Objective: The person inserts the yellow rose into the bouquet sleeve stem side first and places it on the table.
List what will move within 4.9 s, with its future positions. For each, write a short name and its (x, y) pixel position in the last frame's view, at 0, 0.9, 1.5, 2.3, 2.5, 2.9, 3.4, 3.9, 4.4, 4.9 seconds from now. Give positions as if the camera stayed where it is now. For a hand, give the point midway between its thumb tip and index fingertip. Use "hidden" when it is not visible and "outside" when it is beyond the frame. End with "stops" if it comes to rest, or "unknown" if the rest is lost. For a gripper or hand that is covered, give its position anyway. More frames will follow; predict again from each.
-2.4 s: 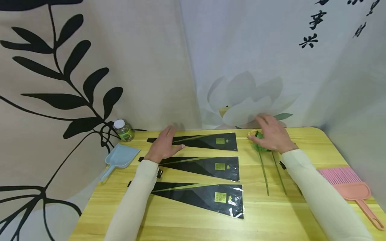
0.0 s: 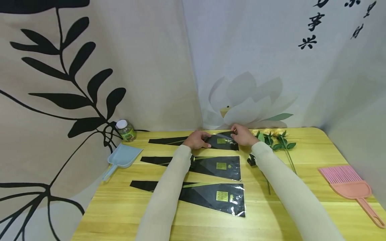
black bouquet sleeve: (212, 141) (213, 141) (213, 142) (213, 142) (216, 143) (194, 144) (196, 144) (195, 143) (193, 149) (192, 146)
left hand: (208, 141) (208, 141) (207, 141) (207, 140) (210, 140) (222, 136) (226, 135) (223, 136) (225, 139) (225, 140)

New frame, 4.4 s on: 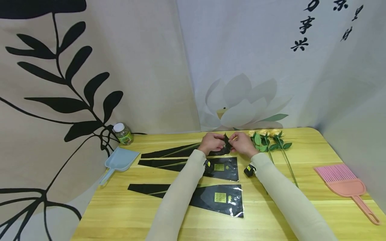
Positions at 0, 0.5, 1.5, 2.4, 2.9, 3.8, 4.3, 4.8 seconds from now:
yellow rose with stem: (258, 141) (258, 141) (258, 141) (258, 141) (258, 155) (266, 117) (262, 113) (262, 115)
right hand: (226, 141) (227, 141) (250, 145) (257, 170) (257, 170) (250, 136) (245, 127) (242, 127)

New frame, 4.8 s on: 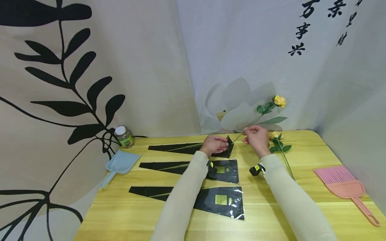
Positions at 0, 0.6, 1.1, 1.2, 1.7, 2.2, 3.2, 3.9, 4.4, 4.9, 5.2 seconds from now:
yellow rose with stem: (261, 117) (257, 124) (255, 126) (253, 126) (249, 126) (249, 125) (250, 129) (244, 131) (243, 132) stops
left hand: (225, 142) (225, 141) (226, 140) (226, 139) (227, 137) (226, 138) (226, 138) (226, 136) stops
right hand: (241, 129) (239, 135) (236, 136) (235, 136) (232, 137) (237, 131) (242, 131) (237, 134) (236, 135) stops

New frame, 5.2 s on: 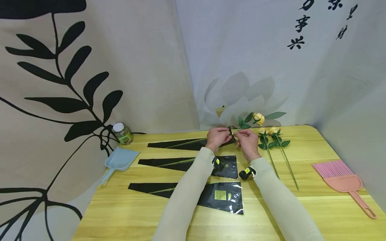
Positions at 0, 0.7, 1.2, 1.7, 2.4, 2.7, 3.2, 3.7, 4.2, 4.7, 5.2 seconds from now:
right hand: (233, 132) (241, 128) (239, 130) (237, 131) (231, 133) (230, 134) (234, 129) (236, 130) (236, 132) (232, 133) (230, 133)

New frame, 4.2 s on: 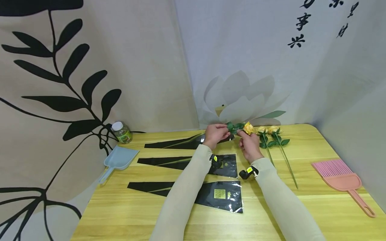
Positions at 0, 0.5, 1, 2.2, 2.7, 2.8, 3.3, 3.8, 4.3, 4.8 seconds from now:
right hand: (235, 131) (231, 132) (229, 132) (235, 130) (235, 129) (234, 129) (231, 130) (231, 131) (228, 132) (226, 134)

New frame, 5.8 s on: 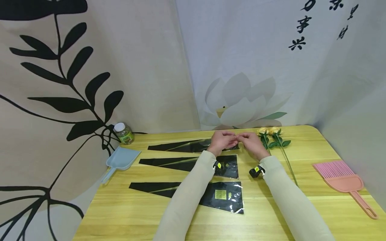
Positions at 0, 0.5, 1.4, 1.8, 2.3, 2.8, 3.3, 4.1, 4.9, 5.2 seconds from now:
black bouquet sleeve: (197, 146) (194, 146) (187, 149) (185, 149) (205, 149) (206, 149) (201, 146) stops
yellow rose with stem: hidden (225, 144) (221, 144) (219, 144) (218, 144) (217, 145) stops
black bouquet sleeve: (189, 163) (189, 163) (189, 163) (189, 163) (189, 163) (189, 163) (189, 163) (189, 163) (208, 167) (208, 167)
left hand: (232, 135) (223, 135) (212, 144) (209, 145) (207, 144) (205, 143) (200, 147) (202, 166) stops
right hand: (232, 136) (233, 137) (232, 139) (233, 138) (234, 138) (236, 139) (238, 143) (228, 156) (231, 161) (233, 165)

